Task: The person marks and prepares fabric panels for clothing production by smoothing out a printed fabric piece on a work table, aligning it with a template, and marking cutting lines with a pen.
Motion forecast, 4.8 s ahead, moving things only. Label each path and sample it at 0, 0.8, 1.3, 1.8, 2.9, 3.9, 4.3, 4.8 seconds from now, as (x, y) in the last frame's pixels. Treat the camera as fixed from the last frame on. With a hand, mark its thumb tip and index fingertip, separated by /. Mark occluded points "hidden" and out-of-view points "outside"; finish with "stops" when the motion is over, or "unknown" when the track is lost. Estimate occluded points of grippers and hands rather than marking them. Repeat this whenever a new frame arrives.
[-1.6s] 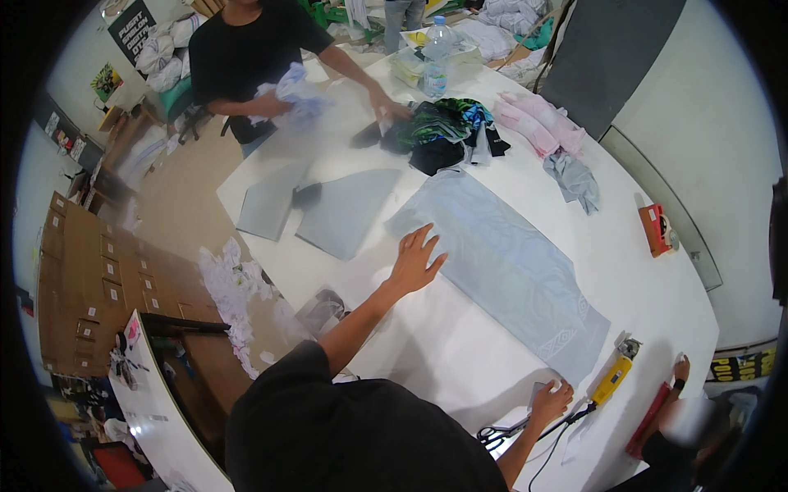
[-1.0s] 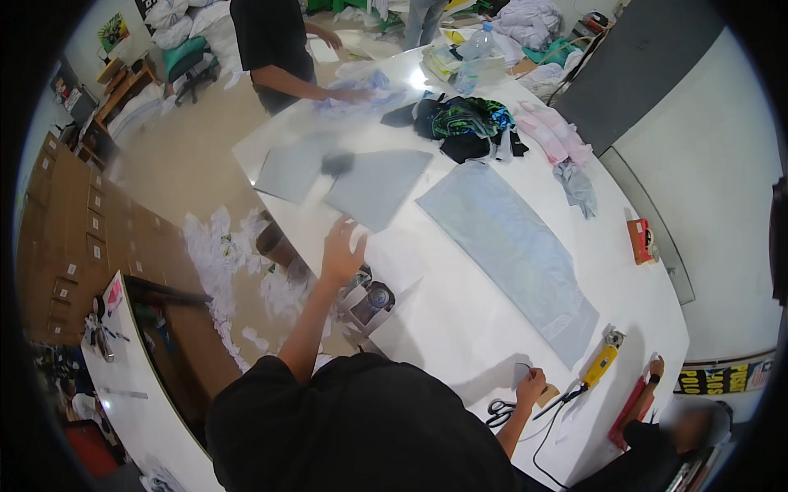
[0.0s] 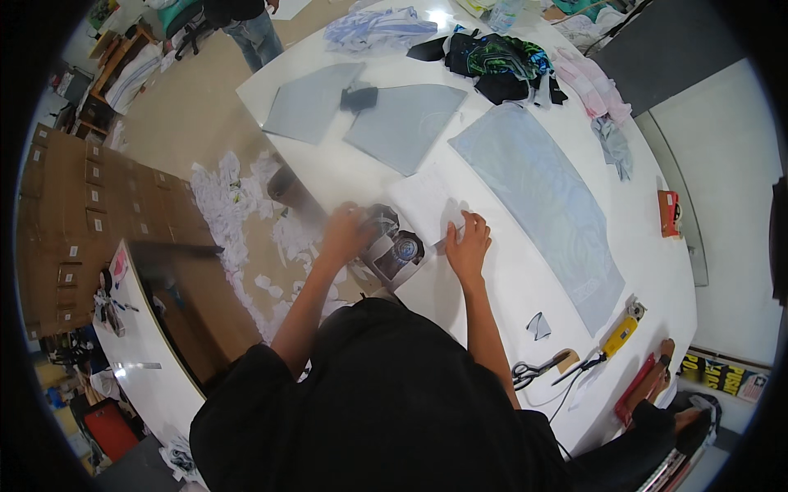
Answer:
brown cardboard template: (566, 359) (566, 359) (566, 347) (565, 333) (556, 328) (594, 316) stops
black pen with green end: (568, 374) (568, 374) (568, 374) (568, 374) (560, 359) (575, 373) (583, 377) (590, 367)
left hand: (374, 227)/(365, 211) (375, 226)/(374, 200) (489, 270)/(498, 253) (544, 338)/(555, 324) (541, 332)/(554, 314) (595, 307)/(600, 304) (581, 329)/(597, 310) (579, 328)/(593, 310)
right hand: (449, 227)/(463, 213) (523, 315)/(535, 311) (554, 341)/(565, 357) (554, 330)/(564, 338) (548, 360)/(560, 354) (564, 372)/(562, 374) (573, 372)/(571, 375) (586, 356)/(594, 354)

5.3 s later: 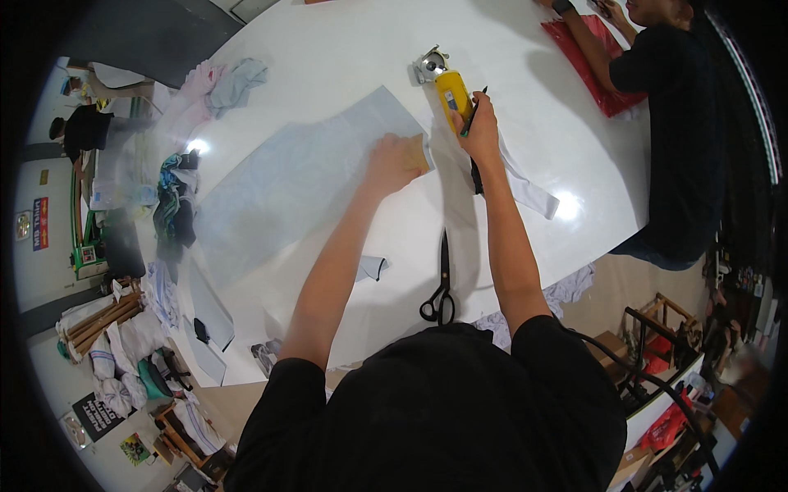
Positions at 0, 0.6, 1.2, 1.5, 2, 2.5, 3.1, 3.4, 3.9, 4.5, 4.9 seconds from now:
black pen with green end: (474, 112) (504, 87) (473, 154) (473, 158) (470, 158) (465, 156) (457, 154) stops
yellow electric rotary cutter: (454, 101) (481, 81) (485, 85) stops
right hand: (457, 113)/(475, 93) (489, 88)/(501, 69) (463, 154)/(470, 134) (462, 158)/(471, 139) (459, 157)/(469, 138) (452, 160)/(462, 136) (440, 166)/(456, 135) stops

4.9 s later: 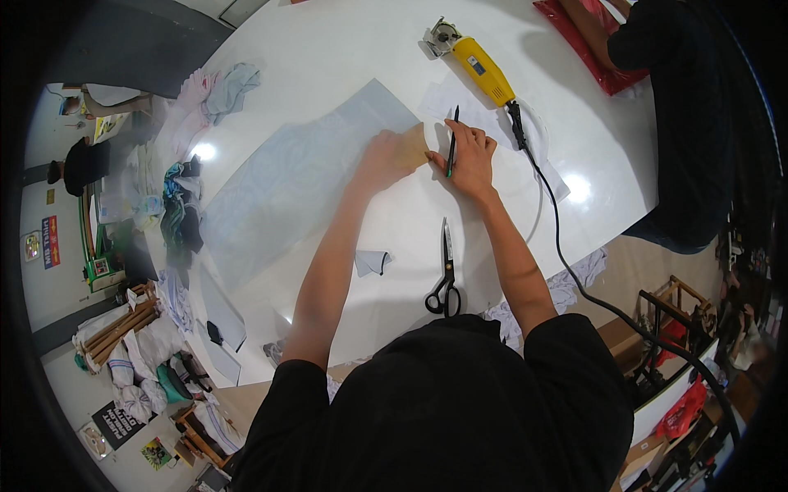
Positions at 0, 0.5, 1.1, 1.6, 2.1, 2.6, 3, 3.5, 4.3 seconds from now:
brown cardboard template: (414, 146) (414, 146) (413, 146) (414, 146) (411, 148) (409, 145) (409, 156) (420, 162) (414, 159)
black pen with green end: (453, 141) (453, 141) (453, 141) (452, 141) (451, 142) (466, 136) (395, 129) (379, 150) (382, 130)
right hand: (435, 155)/(452, 122) (434, 155)/(451, 122) (435, 157)/(452, 122) (434, 155)/(451, 122) (433, 155)/(450, 122) (462, 144)/(467, 114) (392, 135)/(397, 141) (382, 159)/(396, 158) (383, 138)/(396, 140)

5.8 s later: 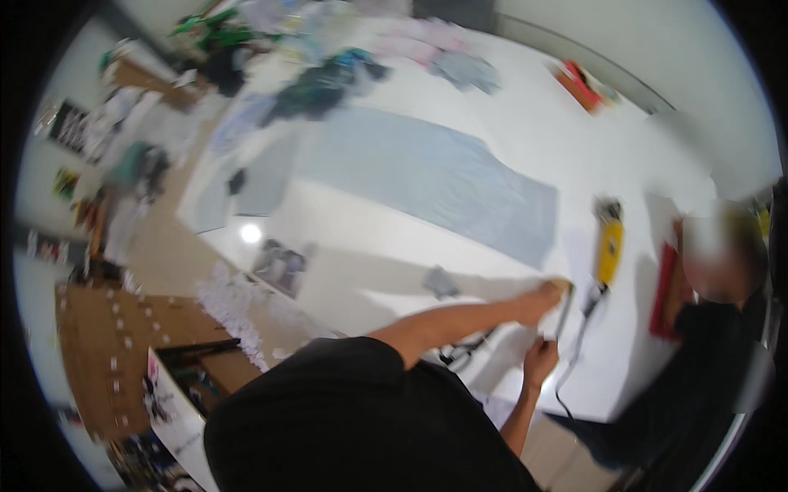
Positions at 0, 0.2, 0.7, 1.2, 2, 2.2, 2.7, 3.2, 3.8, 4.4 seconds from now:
small grey fabric offcut with dark trim: (440, 283) (440, 283) (440, 283) (440, 283) (440, 283) (440, 283) (440, 283) (440, 283) (436, 290) (390, 282)
black tailor's scissors: (465, 351) (476, 340) (472, 338) (463, 330) (476, 338) (476, 339) (478, 335) (477, 331) (473, 342) (483, 332)
left hand: (542, 316)/(557, 302) (514, 289)/(527, 280) (279, 123)/(269, 125) (196, 124)/(193, 128) (246, 102)/(245, 105) (248, 104)/(248, 106) (255, 105)/(256, 108) (291, 113)/(296, 111) (430, 304)/(444, 297) (391, 289)/(396, 278)
right hand: (541, 337)/(540, 343) (472, 343)/(479, 347) (460, 350)/(474, 352) (452, 344)/(466, 342) (452, 343)/(459, 350) (452, 344)/(459, 349) (452, 341)/(460, 348) (448, 339)/(457, 347) (449, 347)/(453, 356) (466, 346)/(470, 350)

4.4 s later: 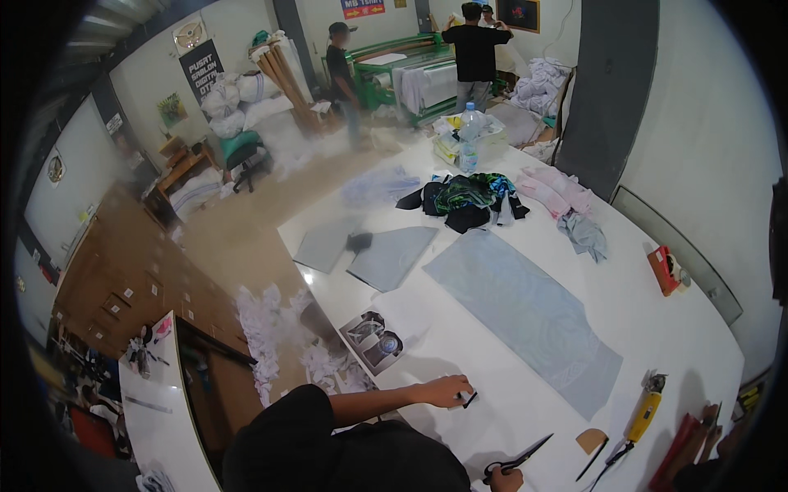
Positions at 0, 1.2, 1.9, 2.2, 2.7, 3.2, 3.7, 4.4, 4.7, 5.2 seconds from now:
black tailor's scissors: (516, 461) (508, 458) (516, 457) (534, 440) (555, 430) (553, 431) (556, 428) stops
left hand: (462, 403)/(469, 395) (366, 217)/(359, 197) (477, 311)/(481, 290) (490, 330)/(502, 296) (487, 333)/(500, 297) unknown
right hand: (496, 469)/(495, 473) (498, 469)/(494, 471) (514, 461)/(494, 471) (534, 444)/(511, 453) (549, 431)/(535, 446) (551, 434)/(533, 449) (551, 430)/(538, 445) (548, 430)/(535, 447) (547, 428)/(532, 443) (548, 424)/(531, 438)

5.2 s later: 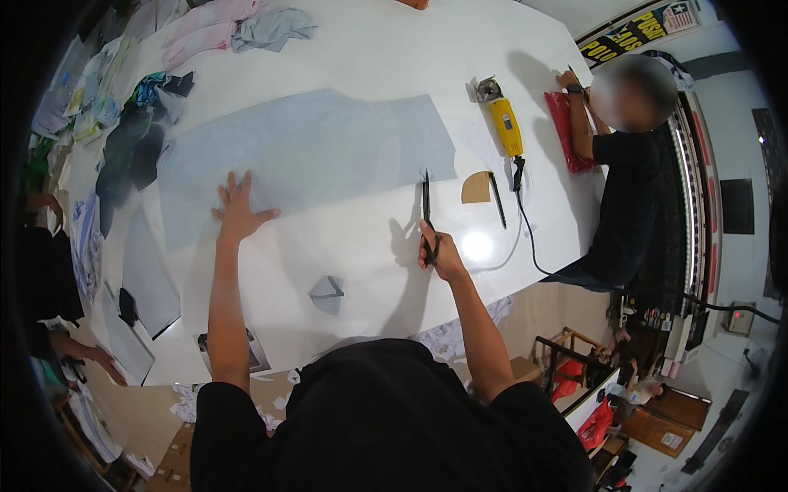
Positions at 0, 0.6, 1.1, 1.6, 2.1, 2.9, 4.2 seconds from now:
black tailor's scissors: (427, 219) (424, 216) (421, 245) (433, 215) (434, 200) stops
left hand: (276, 215)/(246, 174) (272, 218)/(245, 175) (511, 278)/(531, 237) unknown
right hand: (424, 222)/(425, 245) (418, 214)/(417, 237) (416, 213)/(417, 237) (430, 215)/(433, 235) (431, 218)/(427, 196) (428, 213)/(423, 197) (429, 209)/(429, 207)

